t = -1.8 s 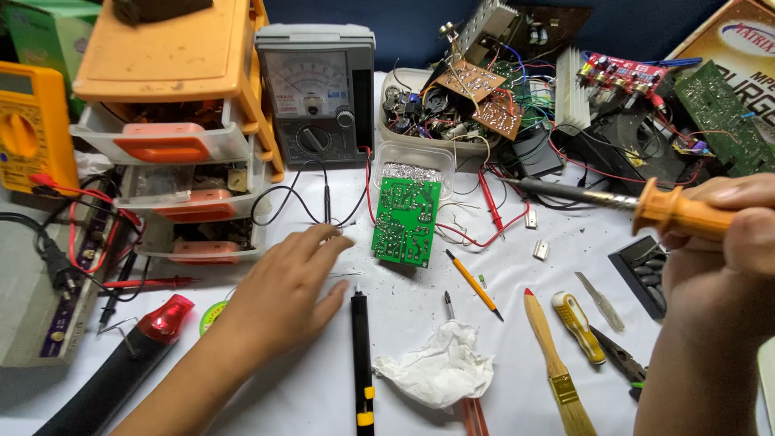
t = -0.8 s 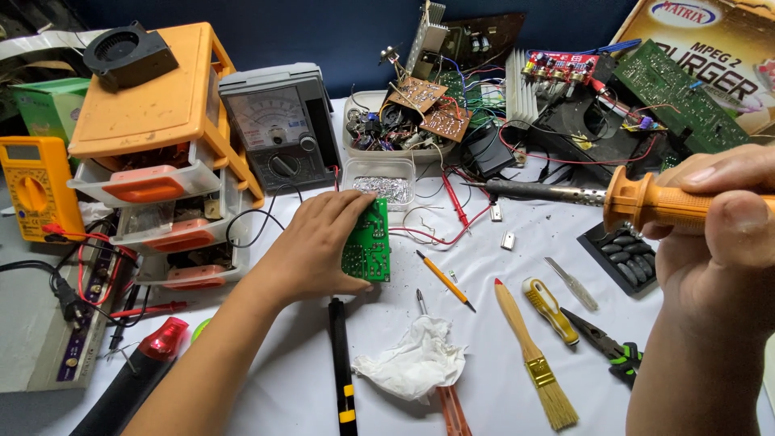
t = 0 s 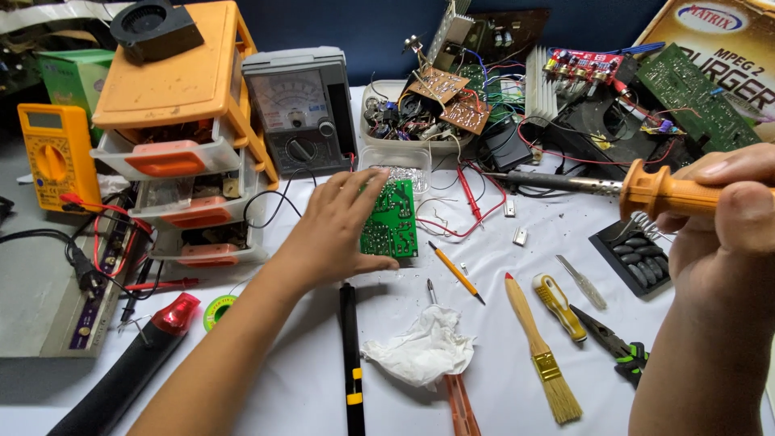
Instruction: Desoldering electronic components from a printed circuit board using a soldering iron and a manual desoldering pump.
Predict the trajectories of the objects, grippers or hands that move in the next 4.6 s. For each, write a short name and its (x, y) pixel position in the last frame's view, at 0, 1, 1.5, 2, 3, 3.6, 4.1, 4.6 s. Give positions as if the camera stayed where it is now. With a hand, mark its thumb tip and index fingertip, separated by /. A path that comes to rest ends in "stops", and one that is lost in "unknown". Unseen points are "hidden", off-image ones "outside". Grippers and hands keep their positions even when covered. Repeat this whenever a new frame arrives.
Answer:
orange-handled soldering iron: (656, 191) (680, 260) (650, 265) (623, 259) (524, 242) (530, 247) stops
small green circuit board: (391, 219) (392, 226) (406, 230) (398, 229) stops
thin solder wire strand: (247, 280) (247, 280) (247, 280) (247, 280) (335, 274) (320, 249) (317, 262) (319, 259)
left hand: (397, 268)/(386, 172) (391, 271)/(405, 173) (399, 274)/(422, 185) (398, 278)/(402, 181) (331, 282)/(326, 272) (298, 267)/(307, 249) (304, 264)/(297, 257) (327, 296)/(360, 279)
right hand: (743, 187)/(708, 186) (743, 271)/(722, 267) (706, 269)/(692, 267) (670, 258)/(660, 257) (542, 239)/(536, 234) (557, 238)/(547, 240) stops

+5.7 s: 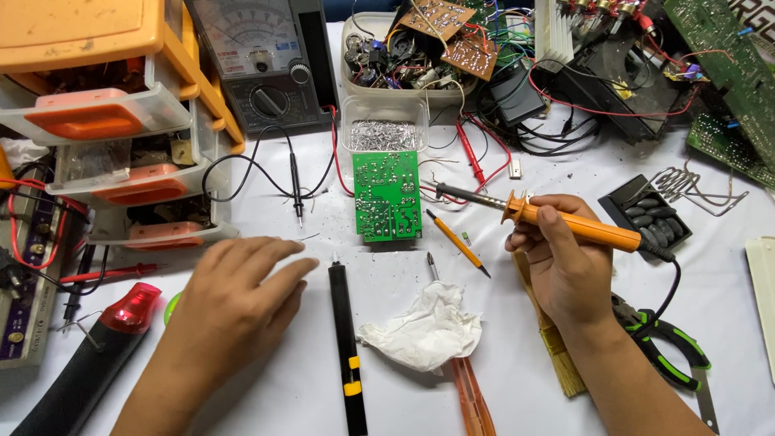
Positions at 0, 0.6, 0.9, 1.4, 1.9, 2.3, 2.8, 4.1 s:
orange-handled soldering iron: (526, 213) (516, 224) (518, 229) (498, 238) (502, 238) (505, 236) (513, 238) (526, 223)
black and yellow desoldering pump: (346, 349) (346, 349) (346, 349) (346, 349) (346, 349) (346, 349) (359, 360) (290, 147)
left hand: (296, 283)/(311, 262) (295, 286)/(299, 251) (295, 284)/(295, 248) (296, 283)/(292, 245) (271, 265)/(287, 254) (306, 300)/(321, 283) (357, 378)/(359, 385) (294, 157)/(302, 118)
right hand: (547, 210)/(537, 204) (531, 220)/(525, 215) (535, 223)/(528, 221) (506, 234)/(503, 232) (510, 233)/(500, 228) (517, 233)/(513, 232) (522, 234)/(516, 230) (542, 218)/(533, 213)

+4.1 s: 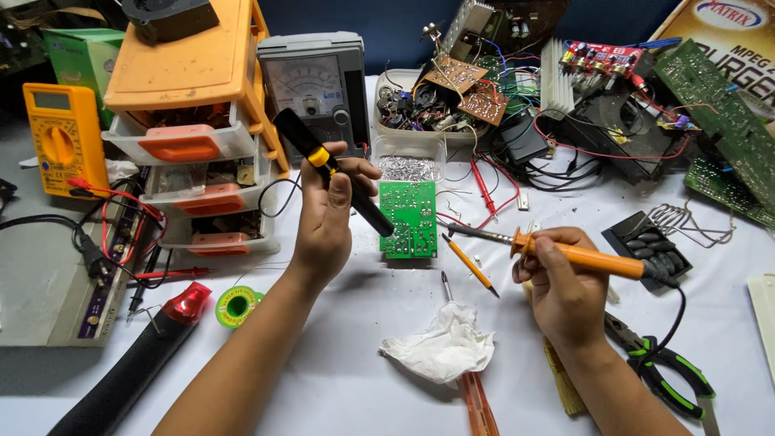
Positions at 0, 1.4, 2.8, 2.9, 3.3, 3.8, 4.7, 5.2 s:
orange-handled soldering iron: (529, 245) (516, 182) (496, 199) stops
black and yellow desoldering pump: (332, 172) (332, 128) (360, 138) (361, 138) (360, 137) (353, 132) (357, 134) (361, 136)
left hand: (338, 178)/(346, 149) (342, 131)/(353, 119) (379, 142)/(381, 132) (379, 142)/(381, 133) (378, 140)/(379, 130) (374, 136)/(375, 126) (378, 141)/(379, 130) (382, 143)/(382, 131)
right hand: (543, 240)/(535, 236) (528, 176)/(521, 177) (508, 194)/(500, 193) (508, 195)/(501, 192) (508, 196)/(501, 193) (507, 195)/(500, 194) (509, 190)/(502, 189) (509, 190)/(502, 190)

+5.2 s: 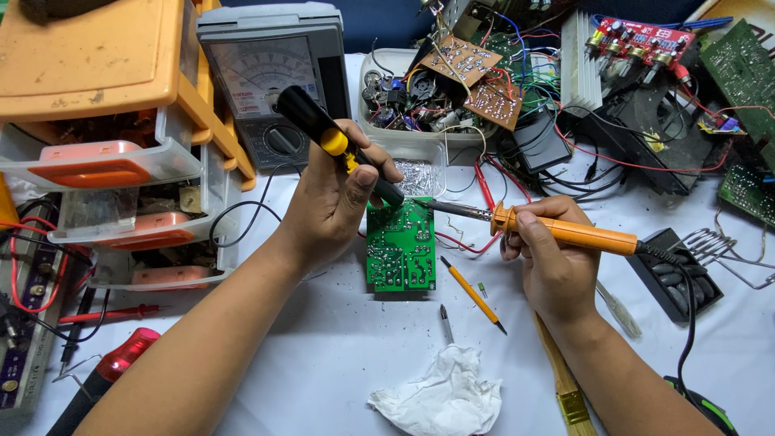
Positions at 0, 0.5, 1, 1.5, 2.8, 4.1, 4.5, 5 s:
orange-handled soldering iron: (511, 220) (510, 220) (510, 221) (537, 213) (535, 215) (514, 224) (509, 226) (508, 222)
black and yellow desoldering pump: (341, 149) (343, 149) (345, 150) (361, 163) (337, 188) (320, 132) (330, 140) (341, 144)
left hand: (368, 170)/(369, 147) (371, 169)/(372, 148) (370, 171)/(373, 150) (373, 190)/(357, 177) (372, 212)/(364, 188) (342, 143)/(346, 132) (362, 158)/(359, 137) (372, 166)/(369, 145)
right hand: (527, 214)/(517, 212) (526, 214)/(516, 211) (526, 216)/(516, 210) (556, 207)/(546, 203) (553, 211)/(540, 206) (530, 219)/(521, 215) (528, 221)/(517, 214) (525, 218)/(514, 213)

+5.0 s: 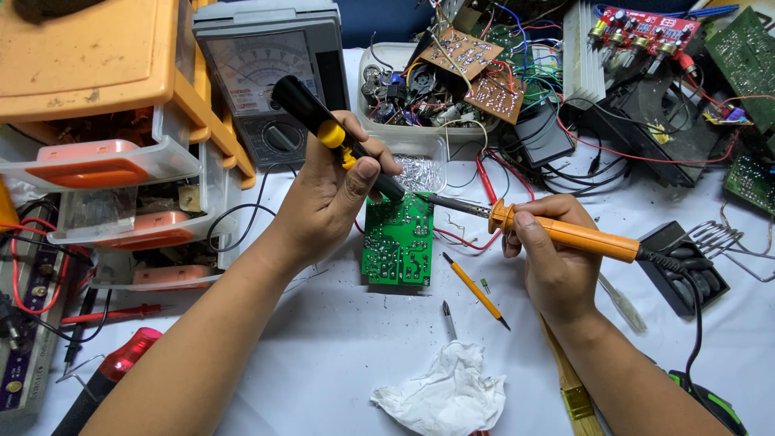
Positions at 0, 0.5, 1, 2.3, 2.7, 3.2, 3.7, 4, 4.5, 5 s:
left hand: (371, 163)/(368, 141) (366, 159)/(363, 138) (367, 157)/(370, 136) (362, 154)/(365, 134) stops

